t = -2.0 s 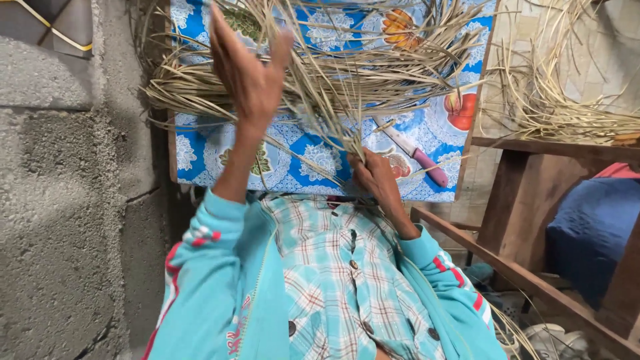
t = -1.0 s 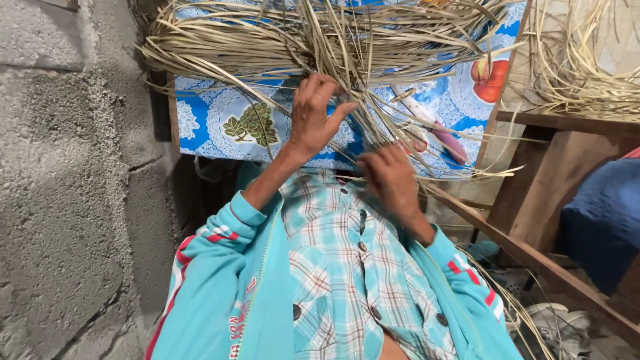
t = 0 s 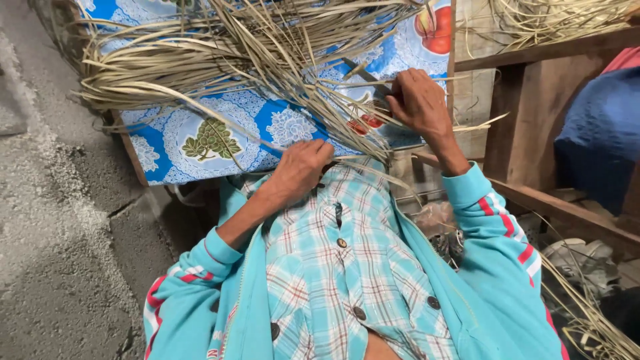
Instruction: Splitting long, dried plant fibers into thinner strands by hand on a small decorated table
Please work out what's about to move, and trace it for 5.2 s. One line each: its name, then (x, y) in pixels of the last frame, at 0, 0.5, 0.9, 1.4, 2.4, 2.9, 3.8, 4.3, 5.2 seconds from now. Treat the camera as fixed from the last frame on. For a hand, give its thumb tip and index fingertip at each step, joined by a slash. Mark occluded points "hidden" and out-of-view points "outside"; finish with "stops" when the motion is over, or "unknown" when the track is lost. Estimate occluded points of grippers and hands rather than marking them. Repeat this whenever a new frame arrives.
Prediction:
knife with purple handle: (388, 87) (458, 59) (442, 108) (417, 72) (450, 157) (344, 178) (329, 114) (396, 1) (382, 28)
single long dried fiber strand: (325, 157) (346, 131) (353, 112) (365, 109) (325, 79) (359, 153) (307, 158) (307, 158) (308, 172)
left hand: (318, 155)/(325, 157) (310, 147)/(311, 152) (310, 141)/(311, 147) (319, 140)/(319, 145) (259, 93)/(265, 102) (313, 149)/(336, 135) (177, 187)/(180, 184) (202, 190)/(199, 195) (307, 170)/(301, 175)
right hand: (389, 99)/(399, 93) (471, 67)/(469, 60) (428, 103)/(440, 106) (411, 88)/(410, 81) (446, 166)/(443, 160) (345, 184)/(350, 175) (327, 120)/(338, 122) (405, 15)/(404, 15) (317, 180)/(320, 179)

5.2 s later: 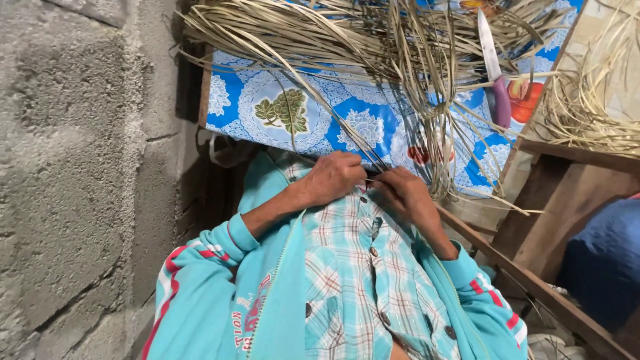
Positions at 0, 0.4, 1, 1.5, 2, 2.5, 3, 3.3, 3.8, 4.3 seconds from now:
single long dried fiber strand: (368, 178) (438, 151) (456, 123) (428, 116) (437, 135) (437, 133) (462, 116) (468, 118) (457, 114) (470, 119)
left hand: (365, 176)/(357, 179) (343, 140)/(343, 143) (315, 75)/(319, 85) (403, 114)/(407, 117) (402, 129)/(403, 134) (382, 131)/(387, 135) (333, 94)/(337, 98) (310, 54)/(313, 48) (327, 49)/(335, 21) (437, 114)/(433, 111)
right hand: (375, 189)/(376, 189) (553, 179)/(547, 181) unknown

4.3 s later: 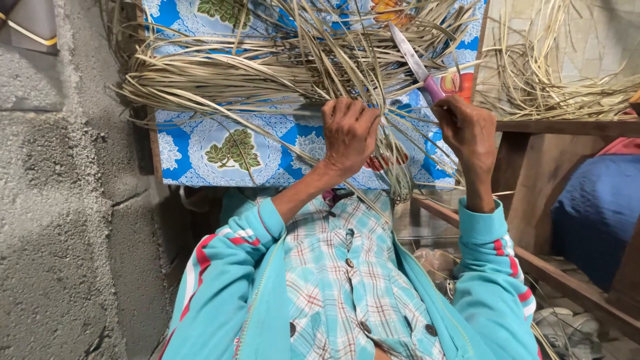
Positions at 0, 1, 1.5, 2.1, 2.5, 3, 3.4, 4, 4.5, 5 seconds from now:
tied bundle of dried fibers: (365, 105) (343, 108) (317, 110) (324, 114) (333, 114) stops
single long dried fiber strand: (410, 116) (448, 82) (469, 66) (395, 97) (356, 135) (346, 124) (372, 133) (399, 146) (406, 147) (411, 124)
left hand: (379, 118)/(376, 115) (364, 136)/(359, 136) (324, 134)/(319, 140) (332, 129)/(324, 132) (350, 137)/(346, 140) (208, 61)/(205, 67) (284, 103)/(285, 102) (381, 132)/(387, 135) (384, 151)/(385, 157) (367, 165)/(371, 173)
right hand: (442, 106)/(440, 108) (501, 63)/(505, 68) (627, 31)/(624, 41) (449, 77)/(460, 83) (364, 139)/(357, 132) (434, 136)/(433, 143) (425, 142)/(423, 144) (392, 172)/(387, 170) (426, 104)/(424, 111) (485, 55)/(485, 60)

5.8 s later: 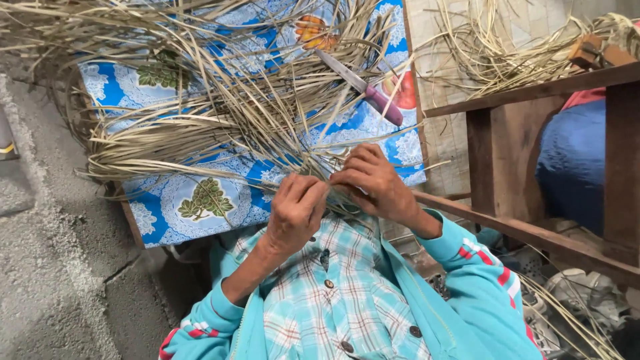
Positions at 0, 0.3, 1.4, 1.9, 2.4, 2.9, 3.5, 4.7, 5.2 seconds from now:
single long dried fiber strand: (329, 184) (301, 183) hidden hidden hidden hidden hidden hidden hidden
left hand: (325, 188)/(327, 191) (267, 190)/(266, 195) (297, 166)/(297, 168) (288, 162)/(291, 168) (296, 164)/(297, 166) (298, 164)/(296, 167) (300, 165)/(296, 164) (292, 158)/(293, 162) (298, 158)/(298, 164)
right hand: (333, 187)/(330, 183) (342, 174)/(338, 174) (297, 165)/(301, 166) (302, 175)/(302, 176) (306, 175)/(313, 176) (308, 170)/(314, 172) (296, 167)/(301, 175) (310, 172)/(311, 171) (295, 165)/(298, 171)

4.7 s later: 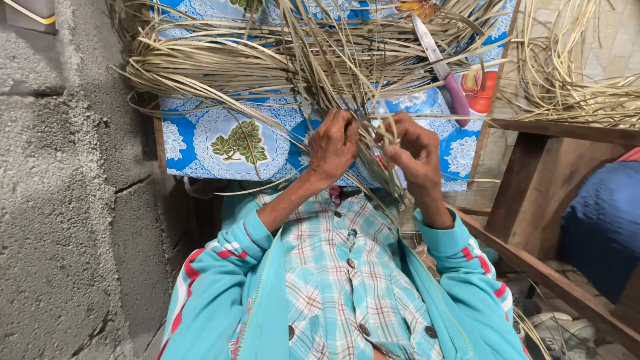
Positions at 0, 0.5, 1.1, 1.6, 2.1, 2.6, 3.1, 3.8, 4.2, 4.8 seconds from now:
left hand: (353, 124)/(352, 128) (358, 126)/(356, 132) (356, 124)/(355, 125) (358, 119)/(358, 124) (361, 124)/(358, 126) (363, 125)/(360, 129) (364, 127)/(363, 129) (366, 132)/(367, 129) (365, 128)/(367, 128) (370, 129)/(367, 131)
right hand: (377, 145)/(377, 144) (366, 133)/(362, 140) (361, 127)/(363, 116) (364, 133)/(368, 128) (379, 139)/(382, 142) (374, 134)/(379, 139) (382, 136)/(383, 136) (377, 124)/(377, 125) (373, 133)/(374, 132) (382, 135)/(390, 140)

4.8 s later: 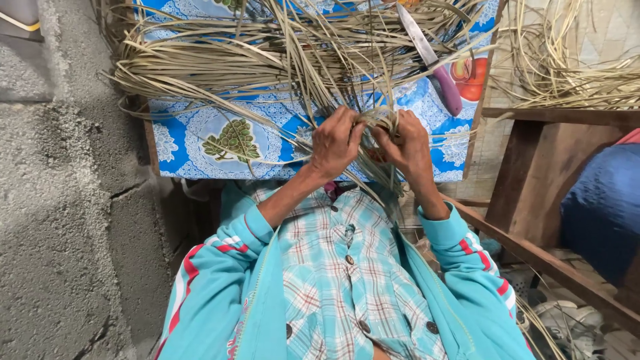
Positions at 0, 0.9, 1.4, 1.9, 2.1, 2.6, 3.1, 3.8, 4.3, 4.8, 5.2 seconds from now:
tied bundle of dried fibers: (345, 105) (348, 105) (344, 108) (331, 101) (333, 100) (336, 99) (340, 108) (339, 125) stops
left hand: (362, 124)/(359, 126) (368, 122)/(363, 132) (370, 130)/(361, 134) (356, 113)/(348, 122) (363, 117)/(354, 122) (354, 106)/(351, 113) (262, 19)/(254, 21) (284, 118)/(278, 108) (336, 175)/(336, 175) (321, 167)/(319, 174) (354, 184)/(351, 193)
right hand: (374, 129)/(382, 133) (376, 135)/(376, 136) (426, 155)/(439, 149) (554, 171)/(612, 164) (409, 178)/(404, 167) (360, 142)/(363, 145) (363, 140)/(363, 144) (341, 176)/(349, 175) (346, 183)/(350, 177) (514, 94)/(514, 98) (373, 176)/(346, 184)

